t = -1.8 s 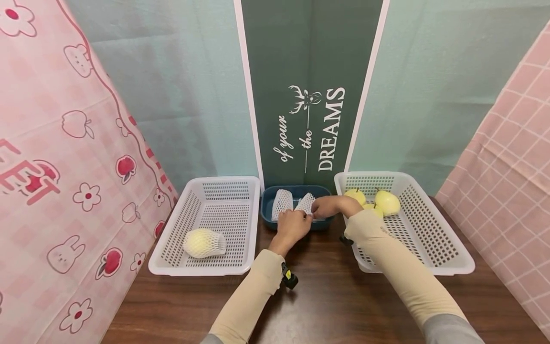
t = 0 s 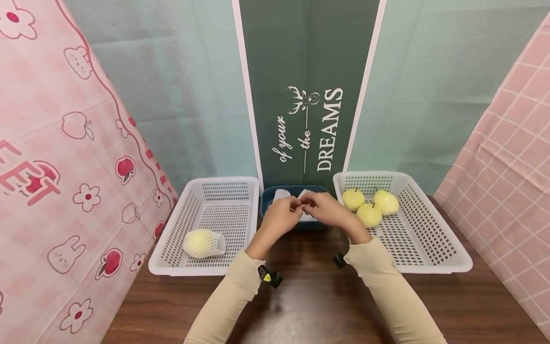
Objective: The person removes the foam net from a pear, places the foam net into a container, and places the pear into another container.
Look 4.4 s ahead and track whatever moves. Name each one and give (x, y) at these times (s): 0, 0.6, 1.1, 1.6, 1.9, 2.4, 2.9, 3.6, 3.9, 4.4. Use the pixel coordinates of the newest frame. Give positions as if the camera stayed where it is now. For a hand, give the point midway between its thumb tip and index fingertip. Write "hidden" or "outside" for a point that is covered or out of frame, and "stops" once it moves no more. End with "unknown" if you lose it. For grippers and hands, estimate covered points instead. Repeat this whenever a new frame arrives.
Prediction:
left hand: (308, 209) (288, 207) (270, 206) (254, 209) (245, 212) (231, 222) (222, 233) (210, 246) (209, 246) (212, 239)
right hand: (306, 207) (287, 214) (266, 227) (256, 229) stops

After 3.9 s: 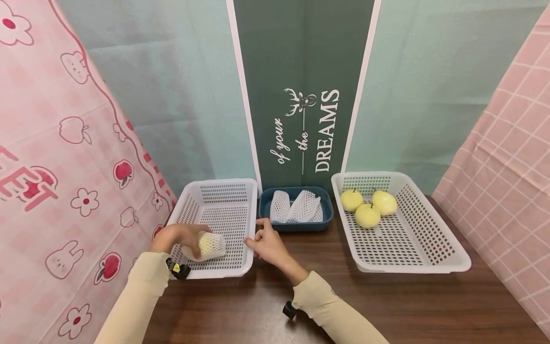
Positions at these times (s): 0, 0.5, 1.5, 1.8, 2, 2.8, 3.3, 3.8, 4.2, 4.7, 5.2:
yellow pear: (202, 245) (203, 241) (214, 224) (218, 218) (219, 215) (228, 208) (239, 206) (244, 205) (249, 204) (256, 203) (267, 205)
white foam net: (211, 245) (212, 239) (221, 222) (226, 216) (227, 213) (235, 207) (246, 204) (252, 203) (258, 202) (265, 201) (276, 204)
left hand: (208, 249) (210, 241) (219, 225) (223, 220) (224, 217) (235, 210) (246, 208) (251, 207) (256, 206) (263, 207) (277, 208)
right hand: (254, 233) (254, 233) (254, 232) (254, 232) (254, 232) (254, 232) (257, 231) (257, 232) (268, 224) (291, 204) (295, 199)

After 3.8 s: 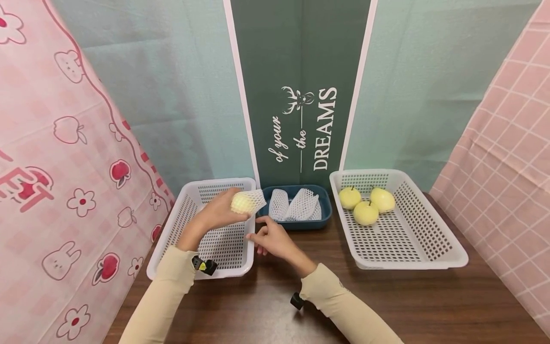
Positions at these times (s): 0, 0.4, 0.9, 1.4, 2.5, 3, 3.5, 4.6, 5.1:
yellow pear: (242, 204) (246, 202) (253, 202) (265, 204) (278, 204) (282, 204) (283, 203) (292, 200) (296, 199)
white foam net: (249, 202) (254, 201) (260, 200) (273, 202) (284, 202) (286, 203) stops
left hand: (250, 205) (254, 204) (262, 206) (275, 206) (289, 206) (291, 206) (293, 206) (291, 203) (289, 204)
right hand: (255, 231) (267, 223) (290, 203) (294, 198) (295, 204) (296, 205) (297, 205) (305, 200) (309, 198)

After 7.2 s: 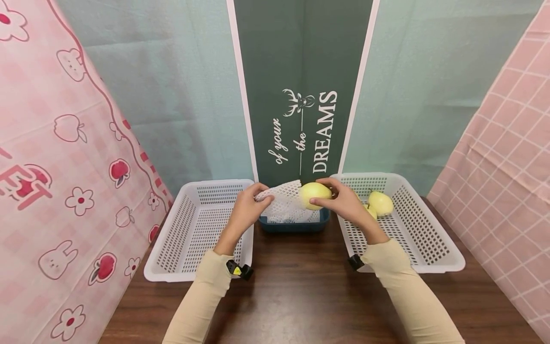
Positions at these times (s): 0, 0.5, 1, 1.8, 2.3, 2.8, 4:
yellow pear: (315, 196) (322, 196) (331, 196) (350, 198) (365, 198) (378, 194) (393, 215)
white foam net: (283, 196) (286, 196) (288, 195) (291, 193) (294, 194) (295, 195) (296, 202)
left hand: (277, 196) (279, 194) (281, 197) (285, 194) (291, 197) (293, 198) (288, 199)
right hand: (320, 191) (328, 191) (337, 191) (355, 191) (369, 191) (385, 187) (398, 210)

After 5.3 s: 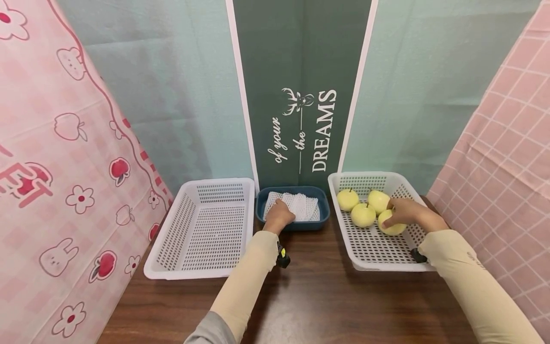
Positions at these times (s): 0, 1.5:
right hand: (396, 220) (381, 203)

